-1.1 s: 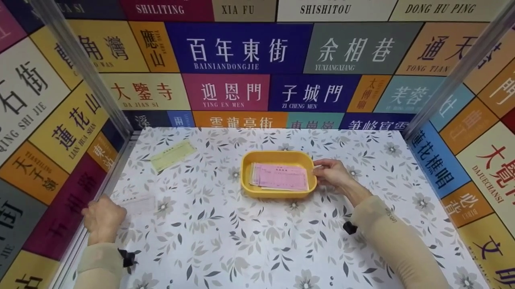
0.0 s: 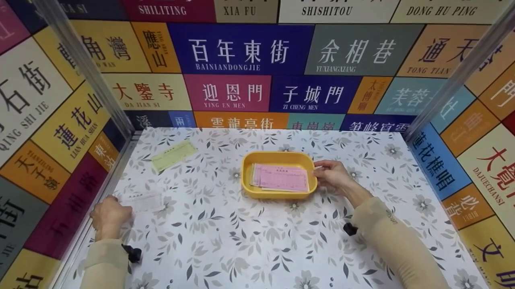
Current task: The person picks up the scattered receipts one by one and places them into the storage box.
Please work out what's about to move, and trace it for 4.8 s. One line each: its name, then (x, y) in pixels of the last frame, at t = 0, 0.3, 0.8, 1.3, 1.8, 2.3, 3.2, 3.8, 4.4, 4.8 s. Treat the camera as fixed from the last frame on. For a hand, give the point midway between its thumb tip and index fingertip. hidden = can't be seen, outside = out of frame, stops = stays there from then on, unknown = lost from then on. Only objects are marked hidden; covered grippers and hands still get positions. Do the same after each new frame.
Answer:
white receipt: (138, 203) (137, 204) (141, 204) (146, 199) (154, 180) (174, 169) (235, 160) (270, 172) (282, 181) (282, 181)
left hand: (127, 204) (125, 205) (121, 196) (129, 195) (136, 181) (157, 169) (217, 157) (257, 162) (259, 155) (237, 151)

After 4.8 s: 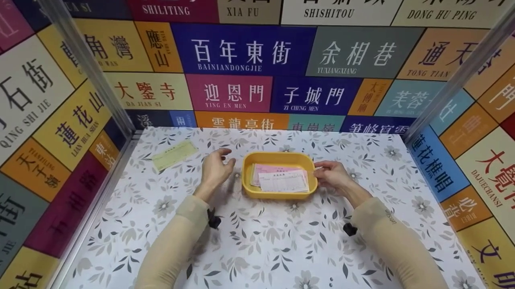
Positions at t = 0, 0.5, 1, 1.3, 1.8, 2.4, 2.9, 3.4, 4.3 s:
yellow-green receipt: (175, 156) (175, 156) (179, 150) (178, 150) (180, 150) (180, 153) (178, 151) (181, 145) (240, 140)
left hand: (238, 151) (201, 142) (172, 149) (163, 154) (166, 157) (163, 158) (163, 155) (165, 148) (222, 142)

